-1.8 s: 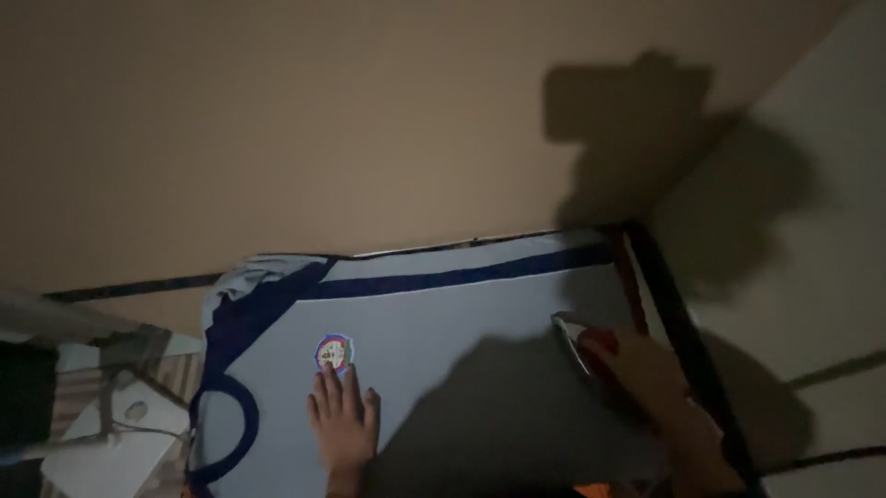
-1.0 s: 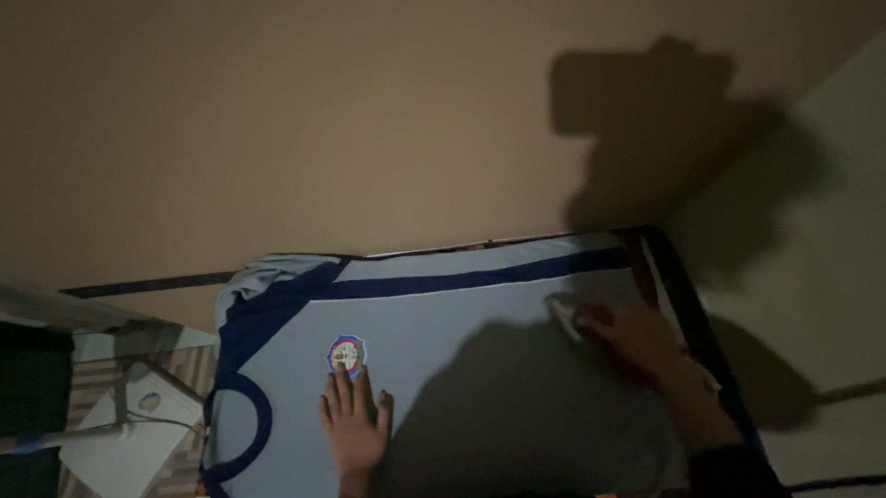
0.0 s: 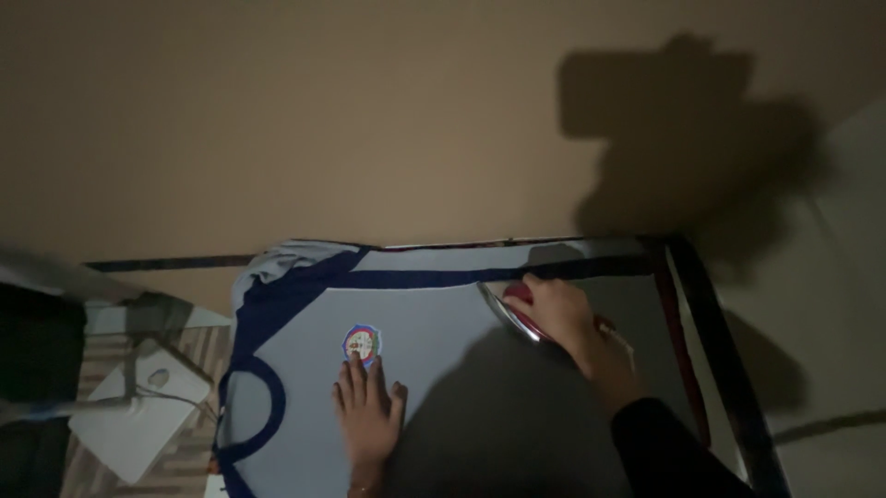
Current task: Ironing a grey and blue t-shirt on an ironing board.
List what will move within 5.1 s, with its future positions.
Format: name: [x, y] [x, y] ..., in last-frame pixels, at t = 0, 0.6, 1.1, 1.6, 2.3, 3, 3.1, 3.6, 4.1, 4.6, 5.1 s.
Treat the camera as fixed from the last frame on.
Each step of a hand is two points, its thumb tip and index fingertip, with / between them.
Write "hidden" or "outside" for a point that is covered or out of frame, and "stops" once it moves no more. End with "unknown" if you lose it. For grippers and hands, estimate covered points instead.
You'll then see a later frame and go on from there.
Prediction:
red and silver clothes iron: [540, 315] [513, 390] [481, 363] [457, 362] [367, 352] [385, 395] [403, 397] [556, 387] [671, 380] [678, 349] [666, 368]
left hand: [397, 386]/[373, 359] [398, 384]/[374, 357] [393, 394]/[374, 359] [301, 390]/[277, 363] [307, 401]/[277, 368] [296, 391]/[274, 362] [294, 390]/[272, 363] [335, 395]/[316, 368] [368, 394]/[348, 367] stops
right hand: [509, 300]/[526, 290] [485, 409]/[487, 390] [448, 362]/[462, 358] [420, 361]/[439, 342] [330, 335]/[352, 334] [347, 414]/[360, 383] [367, 415]/[381, 385] [527, 360]/[554, 360] [654, 332]/[691, 363] [665, 299]/[697, 338] [649, 317]/[657, 331]

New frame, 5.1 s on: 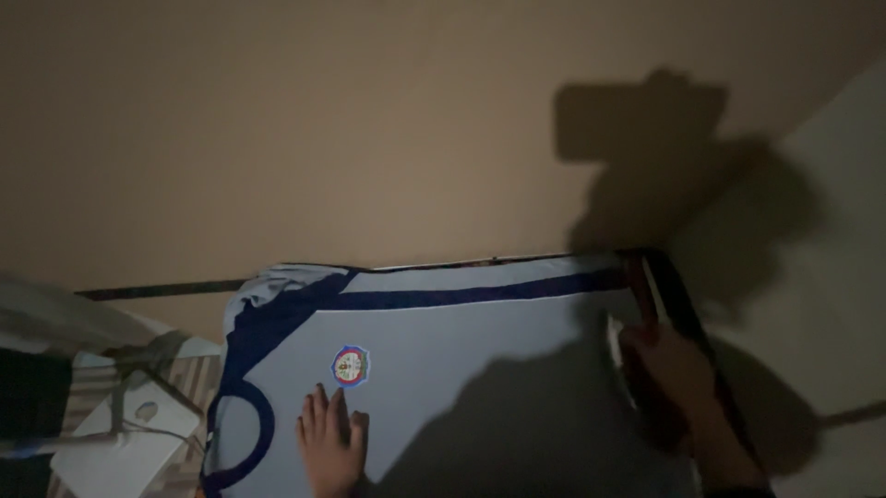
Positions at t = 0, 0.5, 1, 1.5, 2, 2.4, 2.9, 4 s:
red and silver clothes iron: [647, 380] [586, 383] [572, 355] [531, 422] [493, 401] [470, 347] [453, 408] [375, 367]
left hand: [356, 416]/[336, 390] [356, 415]/[336, 390] [356, 418]/[335, 393] [355, 416]/[336, 392] [354, 416]/[335, 391] [362, 423]/[337, 388] [343, 426]/[331, 396] [325, 423]/[308, 389]
right hand: [627, 331]/[637, 345] [568, 354]/[588, 366] [552, 325]/[569, 331] [499, 435]/[503, 408] [464, 407]/[475, 385] [442, 331]/[467, 321] [418, 419]/[427, 400] [344, 355]/[369, 345]

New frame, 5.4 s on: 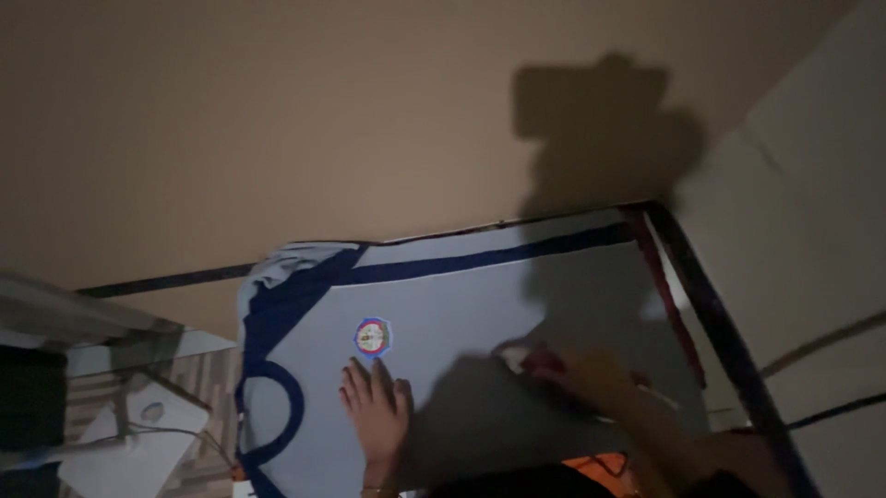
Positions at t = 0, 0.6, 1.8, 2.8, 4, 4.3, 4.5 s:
red and silver clothes iron: [565, 378] [660, 318] [587, 334] [560, 312] [461, 319] [460, 338] [445, 376]
left hand: [398, 385]/[372, 361] [400, 379]/[371, 356] [401, 383]/[371, 360] [400, 382]/[372, 359] [388, 404]/[374, 370] [360, 402]/[346, 369] [348, 404]/[330, 374]
right hand: [540, 377]/[550, 365] [641, 273]/[671, 296] [566, 338]/[563, 312] [530, 316]/[542, 305] [432, 308]/[453, 293] [428, 340]/[447, 318] [407, 394]/[417, 376]

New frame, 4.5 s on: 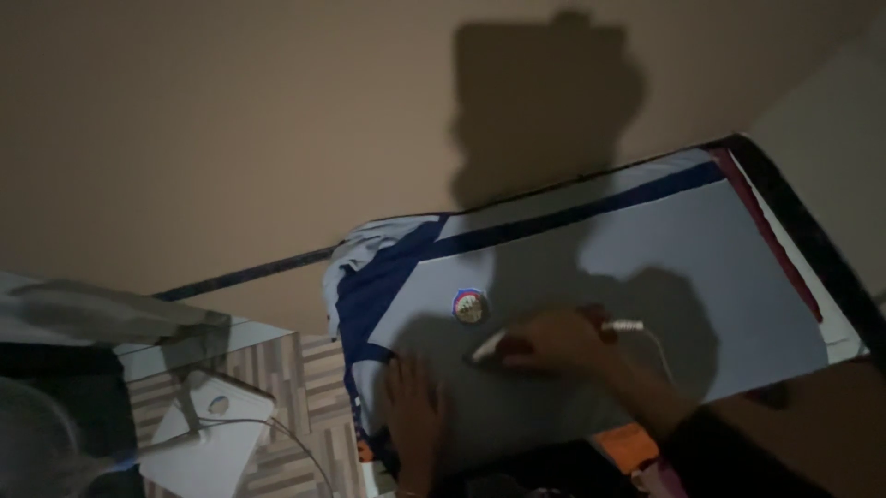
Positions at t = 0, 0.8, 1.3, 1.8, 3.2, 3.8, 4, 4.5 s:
red and silver clothes iron: [541, 343] [480, 317] [503, 352] [573, 333] [735, 261] [696, 314] [685, 305] [662, 269]
left hand: [441, 382]/[418, 355] [437, 387]/[413, 358] [428, 393]/[405, 357] [450, 379]/[427, 352] [503, 364]/[476, 342] stops
right hand: [508, 364]/[509, 347] [446, 303]/[469, 296] [479, 380]/[474, 360] [543, 328]/[554, 313] [719, 218]/[746, 220] [671, 303]/[684, 300] [661, 290]/[676, 298] [640, 245]/[651, 240]

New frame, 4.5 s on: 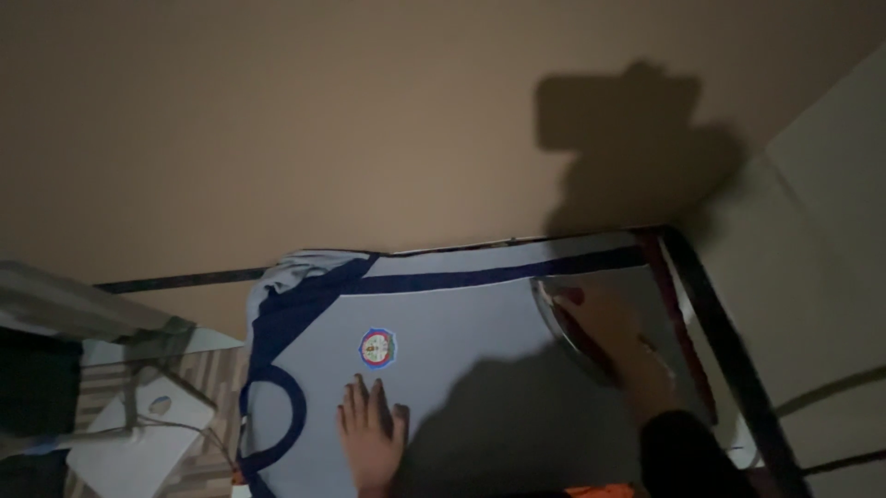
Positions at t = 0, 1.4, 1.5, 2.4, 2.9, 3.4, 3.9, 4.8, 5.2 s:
red and silver clothes iron: [581, 331] [430, 403] [413, 391] [377, 374] [442, 392] [553, 366] [662, 343] [684, 335] [681, 324]
left hand: [396, 407]/[375, 380] [328, 417]/[317, 387] [334, 420]/[323, 391] [327, 410]/[313, 380] [322, 415]/[307, 385] [343, 405]/[325, 378] [399, 389]/[372, 362] [405, 397]/[377, 370] [410, 400]/[381, 373]
right hand: [562, 303]/[578, 299] [396, 396]/[418, 381] [380, 381]/[406, 362] [343, 376]/[370, 356] [408, 410]/[418, 382] [530, 339]/[548, 338] [654, 299]/[668, 317] [671, 287]/[710, 271] [660, 273]/[680, 297]

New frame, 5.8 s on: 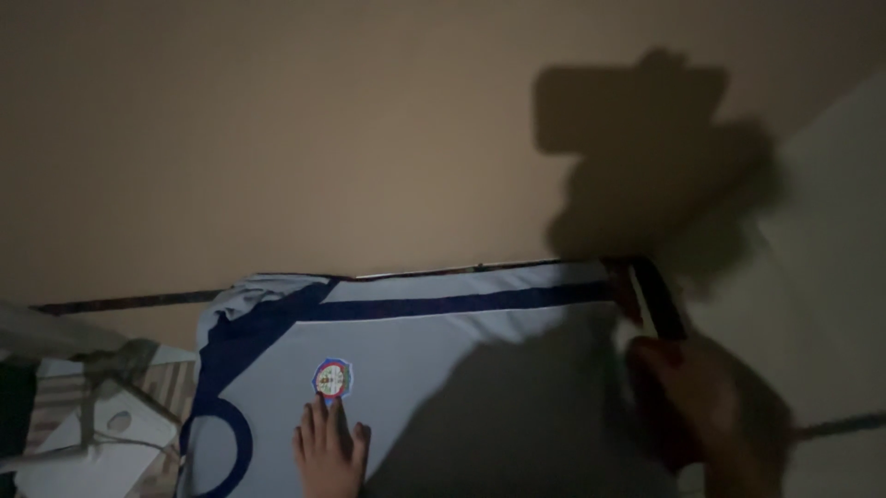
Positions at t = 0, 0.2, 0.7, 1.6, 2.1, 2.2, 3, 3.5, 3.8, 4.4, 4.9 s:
red and silver clothes iron: [663, 394] [599, 405] [538, 412] [540, 423] [540, 423] [540, 423] [540, 423] [540, 423] [540, 423] [597, 382] [646, 368]
right hand: [646, 356]/[655, 359] [578, 369]/[601, 378] [515, 392]/[536, 385] [608, 264]/[616, 252] [612, 246]/[624, 235] [611, 246]/[620, 236] [639, 410]/[648, 414] [658, 419]/[671, 411] [601, 406]/[608, 397] [591, 357]/[608, 373] [649, 335]/[673, 347]

